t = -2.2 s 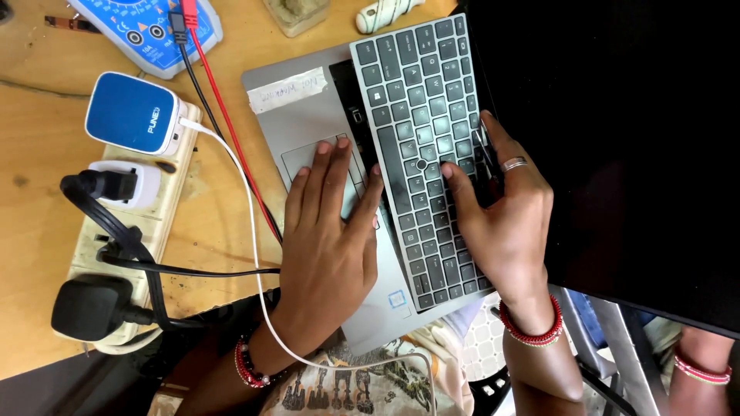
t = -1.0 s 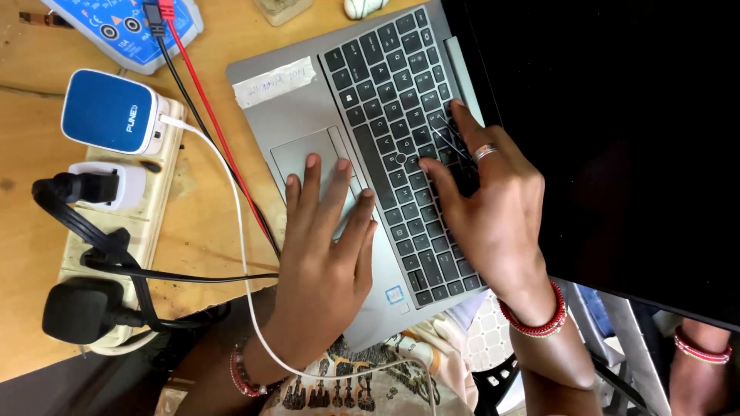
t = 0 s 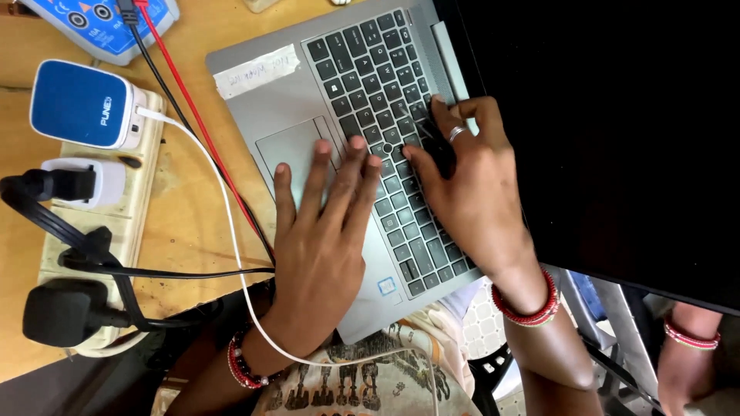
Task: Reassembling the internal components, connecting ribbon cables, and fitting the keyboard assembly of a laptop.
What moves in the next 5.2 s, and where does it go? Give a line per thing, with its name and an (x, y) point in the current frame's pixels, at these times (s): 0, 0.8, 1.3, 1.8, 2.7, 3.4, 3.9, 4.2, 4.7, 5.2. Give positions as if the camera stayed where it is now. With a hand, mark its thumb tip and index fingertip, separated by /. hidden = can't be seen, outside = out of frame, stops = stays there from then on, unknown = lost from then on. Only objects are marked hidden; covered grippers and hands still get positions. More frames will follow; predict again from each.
thin metal tweezers: (430, 134) (475, 234) (498, 285) (519, 273) hidden (437, 271) (440, 248) (442, 233) (444, 215) (436, 192)
left hand: (337, 214)/(374, 159) (414, 250)/(438, 225) (428, 274)/(451, 248) (422, 276)/(452, 253) (449, 290)/(448, 234) (440, 238)/(464, 195) (407, 209)/(450, 172) (415, 209)/(453, 169) (412, 196)/(440, 141) (406, 194)/(445, 142)
right hand: (410, 146)/(436, 97) (454, 301)/(448, 312) (445, 274)/(442, 305) (478, 256)/(494, 297) (460, 296)/(449, 302) (467, 260)/(462, 216) (495, 289)/(469, 221) (477, 232)/(466, 182) (466, 219)/(456, 160) (452, 201)/(447, 146)

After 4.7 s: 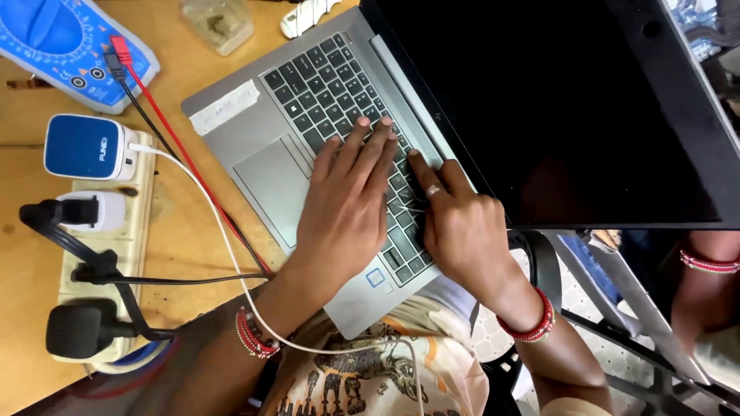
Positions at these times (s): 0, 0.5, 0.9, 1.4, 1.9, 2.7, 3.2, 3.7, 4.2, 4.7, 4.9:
laptop keyboard with black keys: (356, 156) (355, 157) (363, 164) (362, 161) (362, 163) (362, 175) (339, 148) (343, 157) (344, 154) (367, 164) (369, 164)
thin metal tweezers: (413, 203) (403, 184) (386, 157) (372, 130) (371, 122) (418, 146) (385, 111) (397, 112) (395, 96) (397, 115) (387, 114)
left hand: (379, 190)/(394, 136) (373, 189)/(397, 136) (378, 182)/(380, 133) (374, 183)/(374, 137) (372, 178)/(363, 126) unknown
right hand: (435, 204)/(414, 152) (418, 189)/(405, 141) (402, 168)/(389, 124) (388, 139)/(369, 96) (384, 131)/(382, 127) (353, 123)/(340, 111) (366, 100)/(361, 119) (328, 107)/(319, 66) (323, 77)/(308, 79) (322, 111)/(309, 90) (300, 134)/(301, 111)

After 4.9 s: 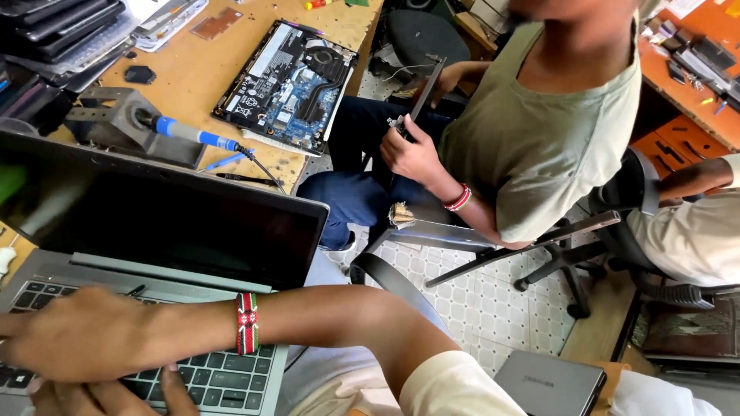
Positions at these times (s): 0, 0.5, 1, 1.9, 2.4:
laptop keyboard with black keys: (133, 349) (125, 351) (135, 351) (126, 369) (122, 369)
thin metal tweezers: (131, 294) hidden hidden (72, 387) (121, 352)
left hand: (168, 364)/(80, 359) (168, 365)/(87, 356) (165, 381)/(93, 374) (162, 380)/(60, 376) (111, 388)/(25, 391)
right hand: (35, 387)/(27, 365) (26, 371)/(5, 384) (35, 369)/(24, 368) (48, 384)/outside (147, 325)/(59, 323)

